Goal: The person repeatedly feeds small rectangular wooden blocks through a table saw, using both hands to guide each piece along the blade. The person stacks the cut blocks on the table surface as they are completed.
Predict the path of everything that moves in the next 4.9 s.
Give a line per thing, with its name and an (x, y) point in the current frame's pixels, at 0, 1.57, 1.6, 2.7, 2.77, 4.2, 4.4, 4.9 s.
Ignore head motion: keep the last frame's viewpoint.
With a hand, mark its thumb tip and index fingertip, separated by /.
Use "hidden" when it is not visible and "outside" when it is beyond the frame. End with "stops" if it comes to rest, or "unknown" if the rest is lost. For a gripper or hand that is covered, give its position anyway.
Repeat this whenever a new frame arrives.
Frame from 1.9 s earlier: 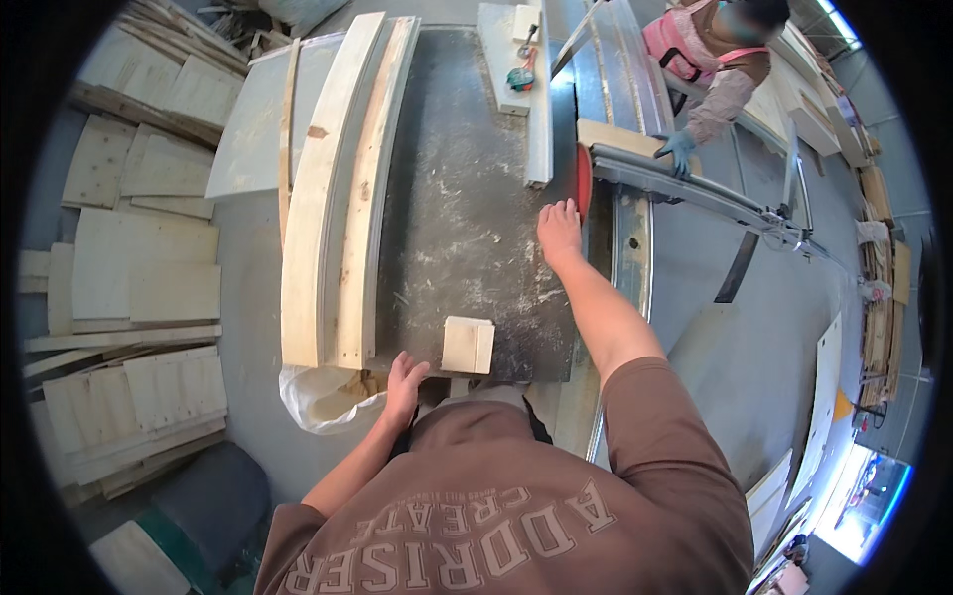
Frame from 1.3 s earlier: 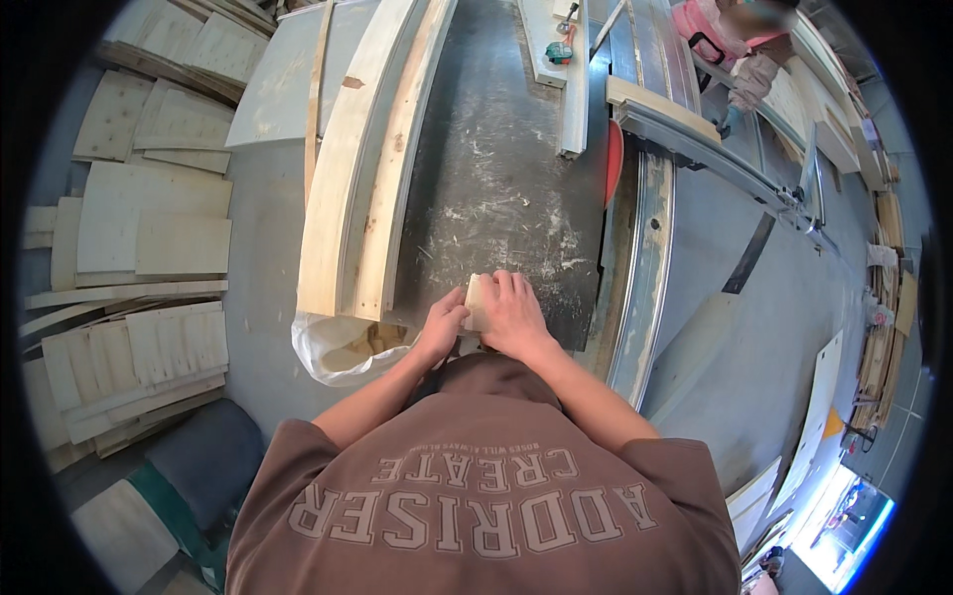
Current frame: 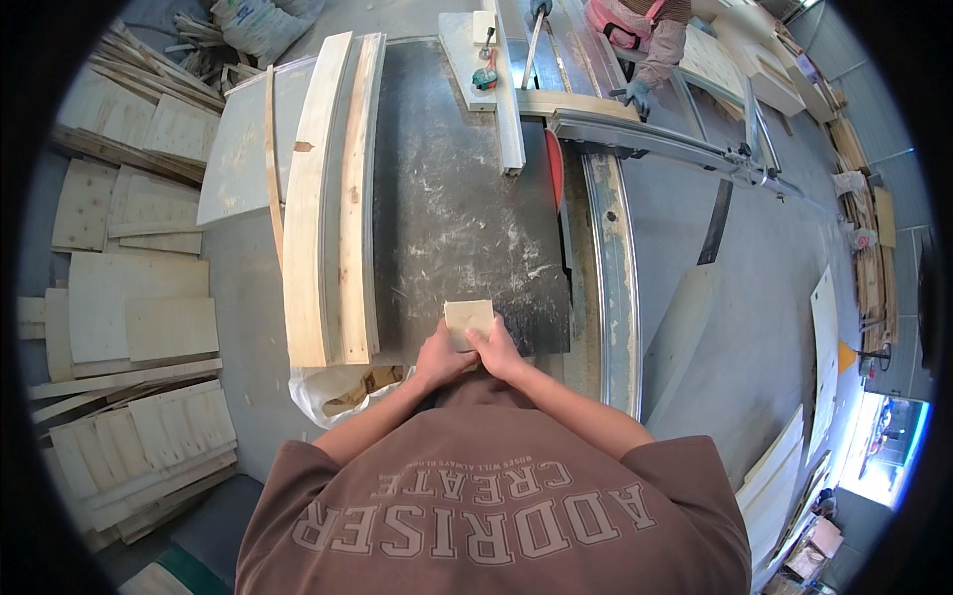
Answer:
stack of square wooden blocks: (469, 323) (462, 318) (463, 319) (454, 319) (453, 319) (455, 330) (455, 330) (441, 343)
small square wooden block: hidden hidden hidden hidden hidden (528, 198) (520, 213) (442, 320)
right hand: (469, 329)/(481, 317) (463, 330)/(475, 313) (463, 330)/(475, 313) (455, 329)/(469, 315) (455, 330)/(469, 315) (509, 204)/(507, 178) (514, 227)/(508, 197) (457, 346)/(446, 303)

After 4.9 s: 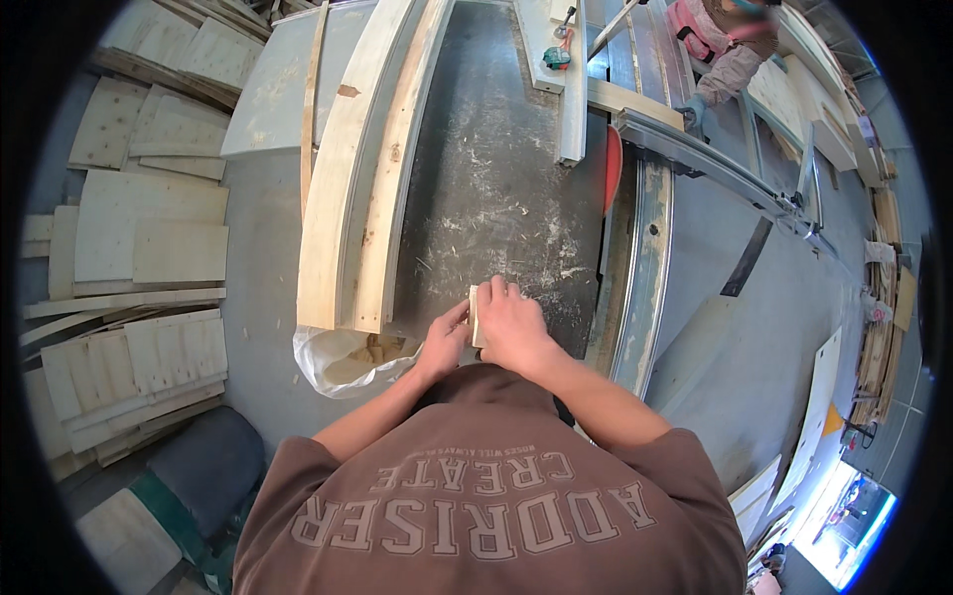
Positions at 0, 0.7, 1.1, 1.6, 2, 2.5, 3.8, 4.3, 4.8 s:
stack of square wooden blocks: (476, 330) (479, 323) (477, 320) (492, 315) (491, 309) (492, 308) (484, 315) stops
small square wooden block: hidden hidden hidden hidden hidden hidden (582, 211) (542, 220) (484, 309)
left hand: (464, 329)/(475, 299) (480, 343)/(477, 297) (468, 338)/(467, 301) (475, 307)/(471, 292) (498, 309)/(487, 293) (497, 309)/(488, 294) (485, 314)/(469, 297) (452, 329)/(428, 311) (477, 317)/(477, 303)
right hand: (495, 341)/(493, 296) (500, 336)/(489, 288) (499, 329)/(489, 288) (522, 288)/(520, 281) (507, 295)/(495, 295) (502, 296)/(491, 295) (544, 262)/(552, 238) (547, 243)/(546, 196) (477, 334)/(513, 267)

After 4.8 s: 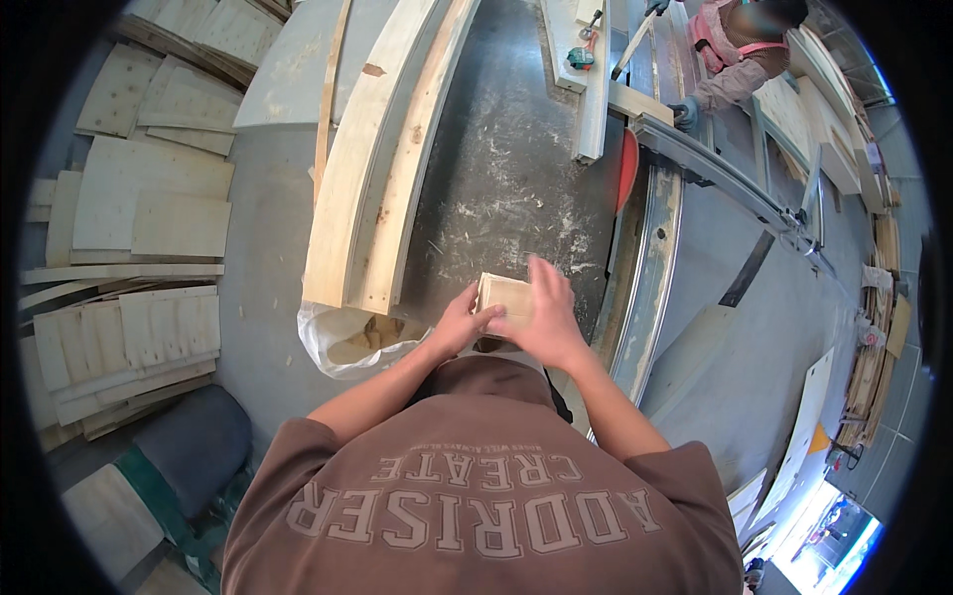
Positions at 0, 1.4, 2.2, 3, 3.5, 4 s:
stack of square wooden blocks: (503, 305) (388, 368) hidden hidden hidden hidden
small square wooden block: hidden hidden hidden (613, 216) (600, 227) (582, 227)
white woven sack: (357, 342) (339, 339) (333, 343) (358, 343) stops
left hand: (496, 306)/(496, 293) (336, 371)/(334, 389) (283, 355)/(290, 375) (453, 321)/(450, 306) (470, 330)/(466, 315) (469, 323)/(466, 307)
right hand: (497, 322)/(538, 258) (384, 366)/(379, 333) (360, 386)/(370, 377) (570, 278)/(575, 265) (600, 229)/(600, 203) (577, 252)/(585, 210)

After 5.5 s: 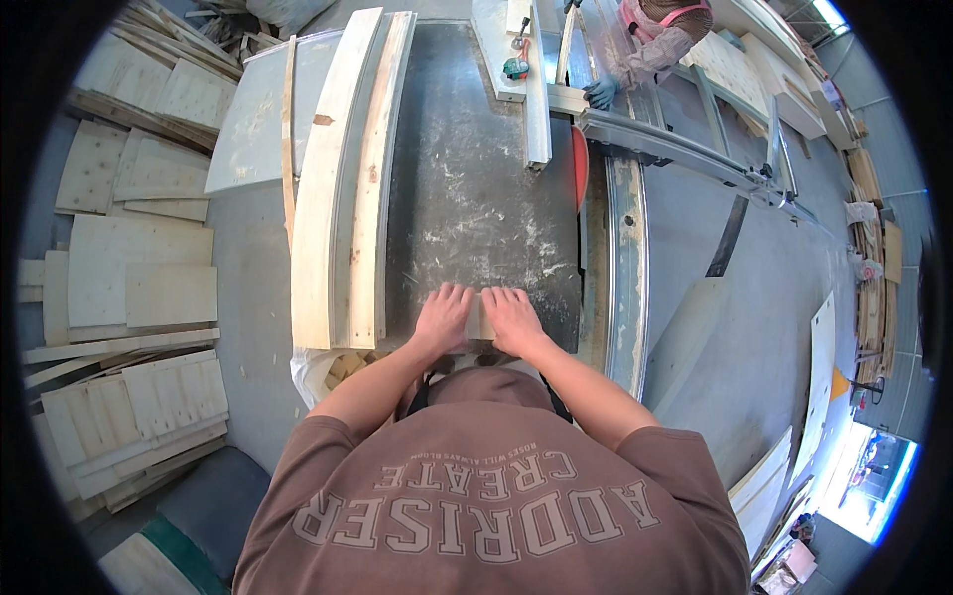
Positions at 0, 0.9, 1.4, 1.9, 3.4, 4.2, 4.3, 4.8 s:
small square wooden block: hidden hidden hidden hidden (559, 210) (518, 243) (487, 289) (484, 310)
left hand: (461, 331)/(470, 293) (463, 337)/(468, 298) (464, 337)/(468, 298) (463, 338)/(467, 297) (461, 336)/(466, 290) (453, 351)/(424, 312) (455, 339)/(434, 314) (470, 323)/(470, 308)
right hand: (502, 334)/(489, 295) (497, 333)/(487, 293) (497, 332)/(487, 292) (496, 332)/(487, 291) (484, 326)/(487, 291) (524, 271)/(519, 220) (502, 315)/(487, 261) (483, 311)/(489, 307)

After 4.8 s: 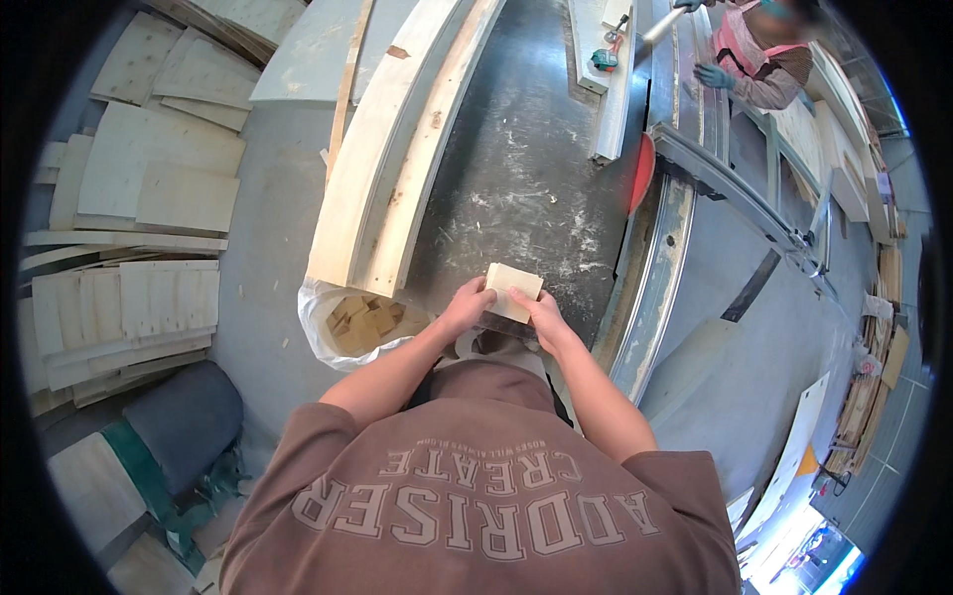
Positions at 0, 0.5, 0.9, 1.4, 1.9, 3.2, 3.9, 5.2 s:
square wooden block pile: (512, 292) (494, 315) (377, 340) (392, 336) hidden hidden hidden hidden
white woven sack: (357, 324) (357, 324) (336, 315) (341, 328) (344, 306) (363, 326) stops
long wooden planks: (427, 137) (427, 137) (427, 137) (427, 137) (424, 127) (459, 114) (429, 120) (440, 122)
left hand: (494, 297)/(497, 283) (460, 332)/(460, 306) (327, 343)/(320, 355) (302, 359)/(305, 378) (296, 319)/(294, 339) (370, 246)/(326, 209) (369, 248)/(328, 211) (360, 248)/(322, 208)
right hand: (512, 289)/(516, 286) (504, 323)/(491, 301) (382, 339)/(382, 331) (371, 351)/(411, 332) (398, 286)/(405, 314) (421, 253)/(432, 238) (417, 250)/(425, 241) (501, 333)/(509, 327)

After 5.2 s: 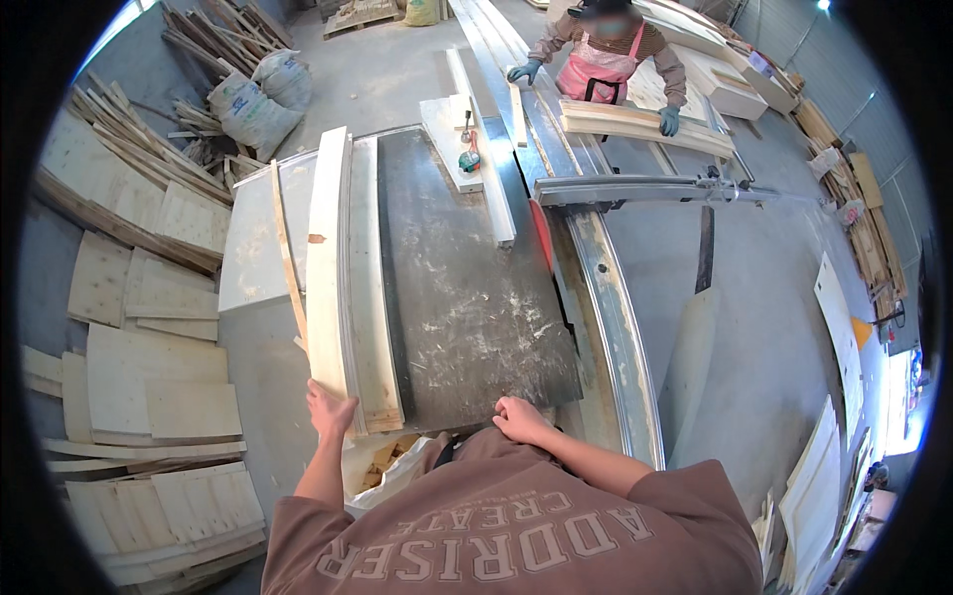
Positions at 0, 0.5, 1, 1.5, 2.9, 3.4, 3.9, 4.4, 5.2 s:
right hand: (495, 418)/(499, 411) (500, 414)/(506, 408) (500, 410)/(512, 410) (506, 403)/(519, 398) (512, 404)/(511, 406) stops

